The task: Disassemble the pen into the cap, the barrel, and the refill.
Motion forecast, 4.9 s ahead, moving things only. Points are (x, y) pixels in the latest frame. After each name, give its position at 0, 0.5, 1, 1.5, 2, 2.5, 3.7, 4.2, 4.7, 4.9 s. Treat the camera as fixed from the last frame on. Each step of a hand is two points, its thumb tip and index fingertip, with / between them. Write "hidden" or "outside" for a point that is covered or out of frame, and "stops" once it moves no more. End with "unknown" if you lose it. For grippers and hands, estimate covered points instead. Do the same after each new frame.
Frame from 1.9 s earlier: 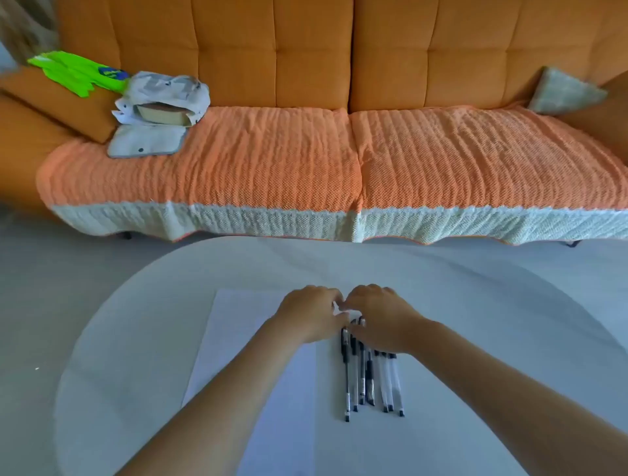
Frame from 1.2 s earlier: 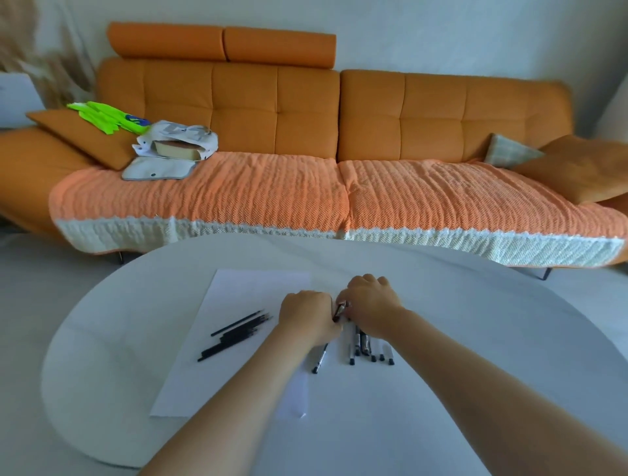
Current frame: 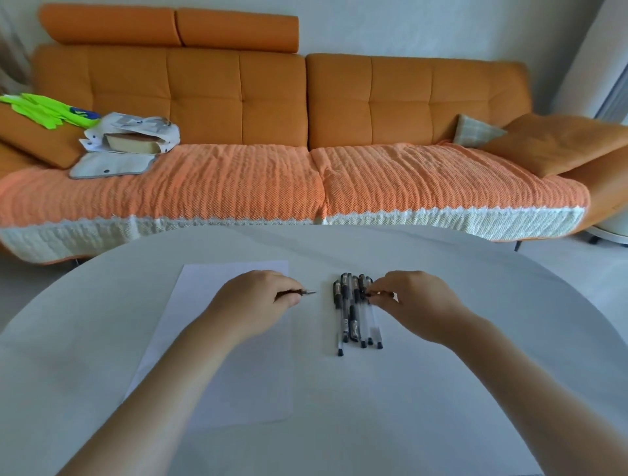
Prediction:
clear pen barrel with black grip: (289, 292) (350, 306) (360, 296) (356, 295) (347, 291) (350, 295) (366, 299) (367, 291) (418, 271) (420, 265)
black ink refill: hidden hidden hidden hidden hidden hidden hidden (396, 289) (441, 279) (442, 278)
left hand: (295, 288)/(306, 286) (347, 304)/(353, 297) (358, 297)/(358, 292) (350, 292)/(350, 306) (347, 291)/(337, 305) (360, 291)/(345, 296) (360, 292)/(352, 303) (370, 291)/(355, 292) (407, 271)/(412, 271) (408, 266)/(410, 268)
right hand: (371, 293)/(367, 293) (394, 294)/(398, 292) (373, 291)/(361, 291) (368, 293)/(376, 302) (370, 283)/(380, 300) (359, 298)/(373, 293) (373, 298)/(374, 296) (413, 283)/(408, 286) (460, 281)/(451, 283) (456, 278)/(454, 272)

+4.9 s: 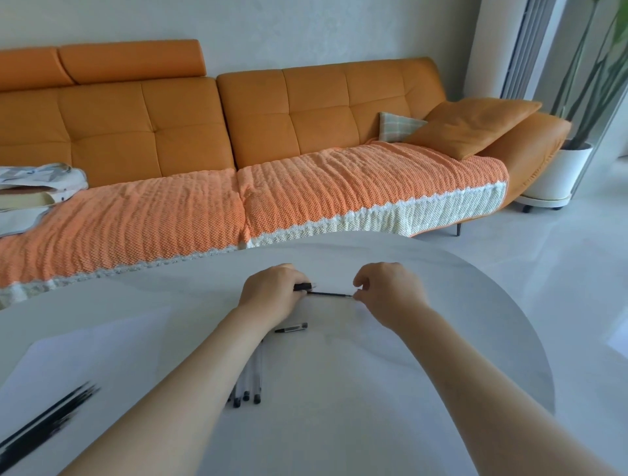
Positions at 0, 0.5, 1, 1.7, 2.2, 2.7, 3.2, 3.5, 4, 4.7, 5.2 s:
clear pen barrel with black grip: (300, 287) (274, 292) (187, 361) (160, 369) (140, 375) stops
clear pen barrel with black grip: hidden hidden hidden (205, 335) (199, 314) (220, 343) (202, 347) (221, 364) (219, 335) (217, 342) (187, 326)
pen cap with black clip: hidden hidden hidden hidden (188, 291) (238, 323) (283, 351) (266, 367) (269, 374) stops
black ink refill: (332, 294) (318, 298) stops
left hand: (305, 285)/(310, 286) (272, 293)/(283, 293) (193, 348)/(180, 359) (206, 328)/(212, 315) (204, 310)/(217, 315) (219, 338)/(218, 346) (192, 346)/(210, 335) (225, 362)/(233, 350) (215, 338)/(222, 329) (214, 335)/(208, 336) (186, 318)/(194, 299)
right hand: (356, 288)/(354, 281) (322, 310)/(321, 305) (248, 344)/(267, 347) (270, 359)/(287, 348) (214, 333)/(240, 340) (223, 341)/(236, 346) (278, 366)/(283, 350) (261, 366)/(261, 342) (237, 325)/(250, 335) (232, 337)/(243, 330) (294, 297)/(291, 303)

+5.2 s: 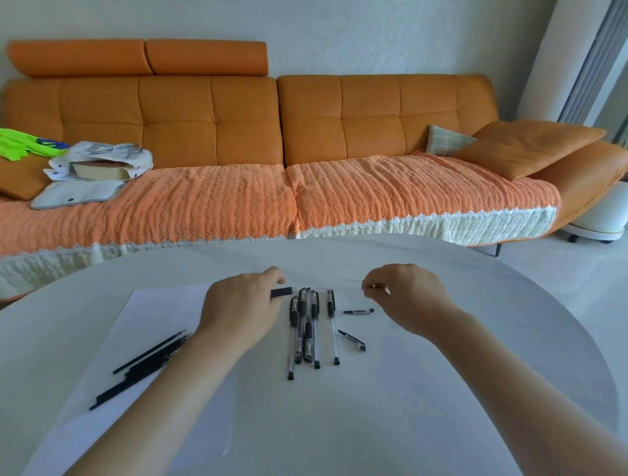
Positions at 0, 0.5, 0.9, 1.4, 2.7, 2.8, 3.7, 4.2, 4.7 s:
clear pen barrel with black grip: (279, 292) (347, 277) (371, 279) (364, 279) (367, 325) (367, 325) hidden hidden hidden
clear pen barrel with black grip: (334, 327) (334, 327) (334, 327) (334, 327) (334, 308) (333, 308) (336, 304) (295, 308) (305, 314)
pen cap with black clip: hidden hidden hidden hidden hidden hidden (353, 292) (331, 301) (323, 311)
left hand: (280, 286)/(284, 271) (344, 272)/(354, 270) (372, 277)/(379, 278) (364, 278)/(371, 276) (343, 326)/(344, 303) (339, 325)/(337, 309) (324, 301)/(318, 312) (285, 304)/(283, 300) (307, 317)/(301, 316)
right hand: (370, 282)/(364, 288) (413, 270)/(406, 272) (408, 282)/(405, 286) (394, 281)/(391, 266) (371, 328)/(370, 326) (376, 327)/(377, 329) (368, 314)/(375, 316) (327, 300)/(316, 287) (315, 311)/(307, 313)

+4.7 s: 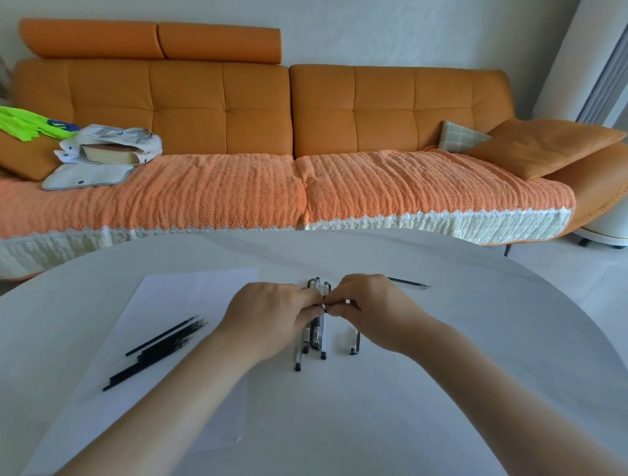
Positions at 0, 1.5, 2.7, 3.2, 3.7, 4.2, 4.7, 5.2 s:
clear pen barrel with black grip: (320, 305) (315, 315) (363, 265) (381, 272) (368, 271) (307, 307) (284, 316) (269, 362)
pen cap with black clip: (337, 303) hidden (348, 322) stops
black ink refill: hidden hidden (409, 272) (426, 278) (412, 276) (404, 263) stops
left hand: (322, 309)/(315, 307) (323, 311)/(319, 309) (375, 264)/(376, 256) (393, 271)/(392, 271) (382, 272)/(382, 269) (312, 305)/(322, 293) (295, 310)/(287, 285) (306, 304)/(308, 282)
right hand: (329, 303)/(321, 305) (328, 310)/(330, 305) (418, 272)/(407, 277) (433, 278)/(428, 282) (421, 275)/(416, 282) (342, 317)/(341, 314) (329, 302)/(324, 303) (350, 298)/(326, 299)

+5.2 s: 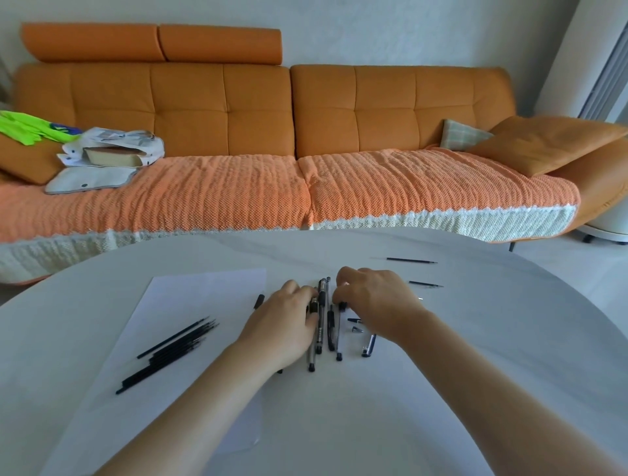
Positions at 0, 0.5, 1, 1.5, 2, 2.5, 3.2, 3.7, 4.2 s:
clear pen barrel with black grip: (341, 324) (340, 296) (331, 296) (328, 280) (349, 258) (349, 283) (353, 280) (331, 312) (332, 308)
pen cap with black clip: hidden hidden hidden (348, 281) (369, 258) (371, 285) (374, 281) (348, 309) (353, 305)
black ink refill: (411, 260) (411, 260) (411, 260) (387, 241) (389, 255) (393, 280) (413, 282) (430, 284) (430, 284)
left hand: (318, 304)/(318, 282) (335, 294)/(338, 284) (333, 298)/(335, 293) (331, 276)/(333, 274) (351, 253)/(353, 250) (353, 281)/(355, 279) (357, 278)/(358, 274) (328, 304)/(333, 311) (334, 301)/(330, 312)
right hand: (361, 297)/(337, 299) (356, 285)/(352, 282) (332, 293)/(336, 293) (406, 249)/(386, 232) (406, 248)/(389, 251) (399, 273)/(388, 275) (397, 263)/(381, 265) (343, 311)/(341, 313) (345, 308)/(341, 316)

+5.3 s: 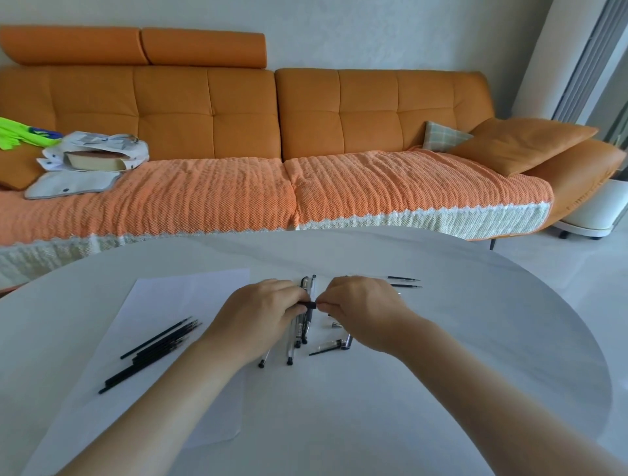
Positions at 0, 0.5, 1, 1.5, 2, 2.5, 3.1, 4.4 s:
clear pen barrel with black grip: (306, 304) (304, 310) (313, 307) (305, 303) (293, 301) (354, 271) (379, 277) (328, 328)
clear pen refill: hidden hidden hidden hidden (322, 297) (385, 273) (397, 276) hidden
left hand: (302, 306)/(307, 303) (313, 308)/(312, 296) (311, 296)/(306, 301) (311, 298)/(307, 300) (309, 304)/(293, 299) (364, 267)/(365, 258) (393, 273)/(386, 279) (326, 330)/(328, 319)
right hand: (319, 299)/(316, 308) (313, 311)/(318, 306) (318, 309)/(326, 299) (318, 298)/(310, 298) (337, 288)/(334, 294) (412, 273)/(406, 277) (418, 273)/(413, 279) (333, 296)/(329, 299)

